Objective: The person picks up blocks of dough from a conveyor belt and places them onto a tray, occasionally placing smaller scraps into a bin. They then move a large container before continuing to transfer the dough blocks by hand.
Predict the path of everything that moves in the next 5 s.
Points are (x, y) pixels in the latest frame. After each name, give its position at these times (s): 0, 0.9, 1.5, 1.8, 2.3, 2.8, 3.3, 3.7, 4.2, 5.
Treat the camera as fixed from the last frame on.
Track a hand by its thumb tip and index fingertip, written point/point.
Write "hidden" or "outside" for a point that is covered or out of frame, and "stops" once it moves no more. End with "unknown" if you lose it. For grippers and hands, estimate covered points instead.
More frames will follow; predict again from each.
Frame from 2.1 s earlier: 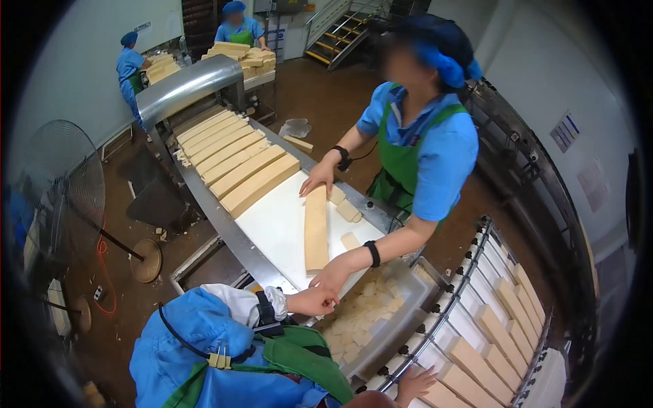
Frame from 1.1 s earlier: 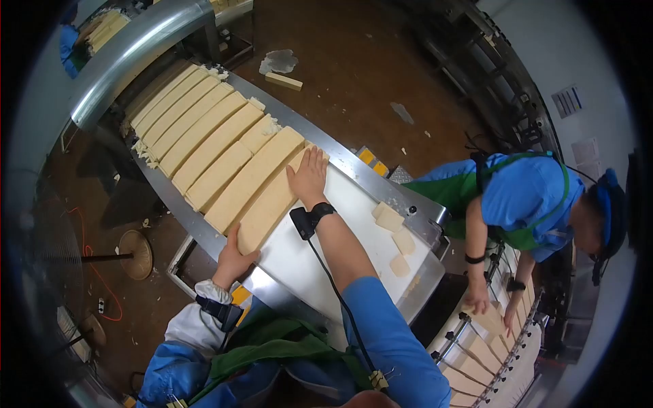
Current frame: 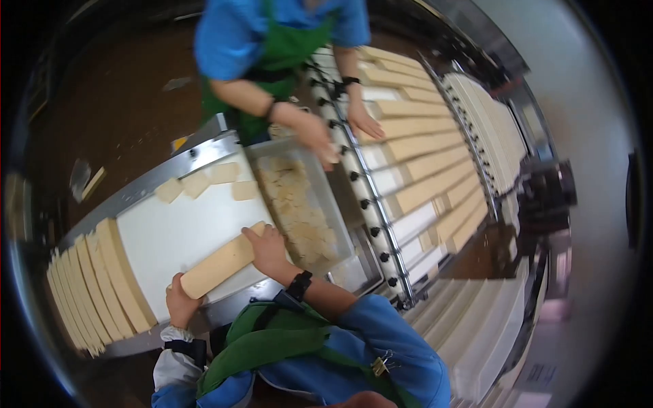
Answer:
long pale dough block: (222, 262) (428, 225) (436, 217) (454, 210) (446, 213) (446, 213) (446, 213) (446, 213) (446, 213) hidden
long pale dough block: (105, 286) (105, 286) (105, 286) (105, 286) (105, 286) (105, 286) (105, 286) (105, 286) (105, 286) (151, 269)
left hand: (202, 296)/(185, 274) (411, 241)/(401, 229) (408, 231)/(400, 225) (405, 230)/(404, 222) (335, 242)/(330, 228) (321, 261)/(320, 228) (337, 268)/(327, 244) (328, 267)/(315, 247) (211, 302)/(188, 294) (161, 314)/(140, 313)
right hand: (256, 250)/(246, 229) (431, 196)/(434, 204) (439, 200)/(455, 199) (412, 222)/(428, 207) (404, 229)/(427, 206) (370, 242)/(397, 222) (372, 242)/(399, 221) (378, 238)/(400, 212) (261, 239)/(251, 217) (121, 246)/(119, 218)

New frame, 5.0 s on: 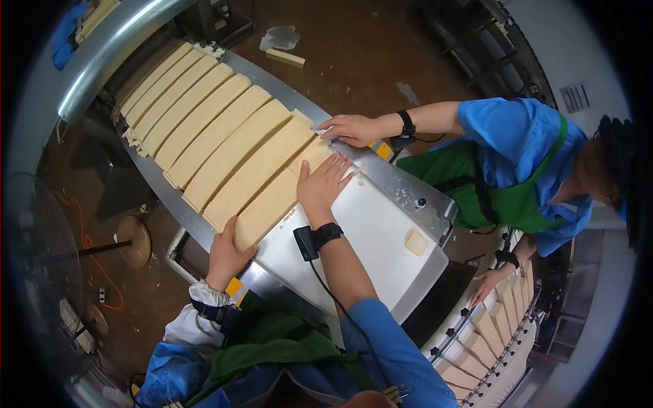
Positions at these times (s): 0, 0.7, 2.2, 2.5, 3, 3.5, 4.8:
long pale dough block: (278, 196) (277, 204) (333, 263) (331, 265) (339, 271) (385, 325) (457, 386)
left hand: (254, 249)/(233, 217) (260, 248)/(241, 218) (286, 256)/(279, 239) (278, 253)/(273, 240) (311, 284)/(317, 246) (353, 333)/(358, 288) (433, 381)/(457, 376)
right hand: (301, 164)/(331, 150) (295, 166)/(319, 161) (364, 284)/(376, 278) (363, 280)/(370, 277) (355, 289)/(368, 266) (382, 341)/(412, 329) (442, 396)/(465, 392)

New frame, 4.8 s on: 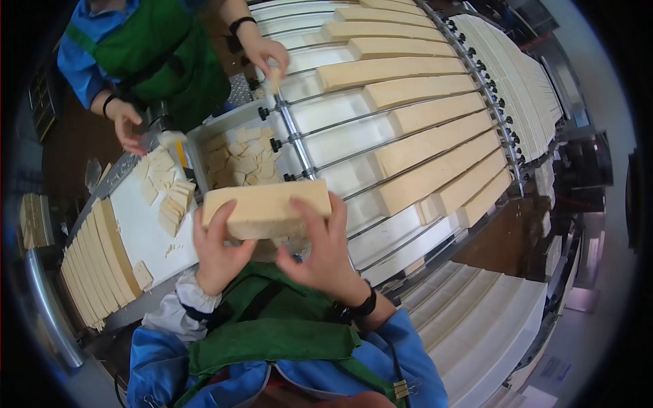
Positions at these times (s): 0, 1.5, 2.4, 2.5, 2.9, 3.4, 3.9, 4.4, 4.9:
long pale dough block: (102, 260) (102, 260) (116, 259) (114, 260) (110, 254) (132, 250) (201, 227) (417, 274) (459, 246)
left hand: (251, 233)/(231, 203) (178, 255)/(177, 248) (136, 295)/(129, 288) (135, 295)/(128, 287) (137, 289)/(126, 279) (142, 284)/(128, 263) (186, 256)/(164, 228) (383, 310)/(373, 282) (412, 260)/(406, 237)
right hand: (283, 239)/(299, 194) (266, 153)/(273, 136) (99, 232)/(95, 212) (99, 232)/(96, 213) (95, 224)/(98, 207) (155, 230)/(156, 206) (267, 223)/(262, 195) (440, 260)/(438, 232) (466, 256)/(481, 241)

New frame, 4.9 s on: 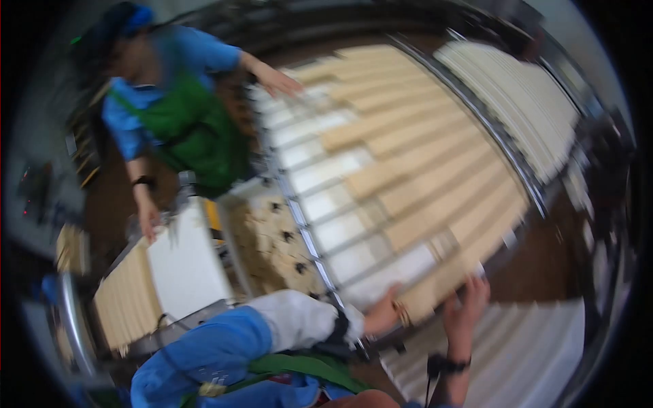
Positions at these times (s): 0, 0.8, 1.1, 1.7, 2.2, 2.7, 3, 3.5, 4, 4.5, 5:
long pale dough block: (140, 293) (140, 293) (140, 293) (140, 293) (140, 293) (140, 293) (162, 283) (167, 290) (188, 278) (214, 277) (368, 298)
left hand: (404, 307)/(398, 284) (221, 288)/(219, 271) (122, 280)/(106, 279) (154, 297)/(150, 282) (185, 293)/(168, 261) (178, 318)/(163, 310) (167, 321)/(154, 318) (160, 318)/(154, 313) (169, 316)/(157, 298) (182, 300)/(171, 279) (329, 337)/(329, 306)
right hand: (457, 296)/(470, 277) (374, 297)/(389, 267) (312, 289)/(336, 265) (314, 292)/(325, 268) (310, 293)/(326, 269) (198, 271)/(192, 249) (140, 269)/(136, 254) (132, 266)/(131, 251) (165, 260)/(177, 240) (216, 266)/(208, 250) (409, 283)/(396, 254)

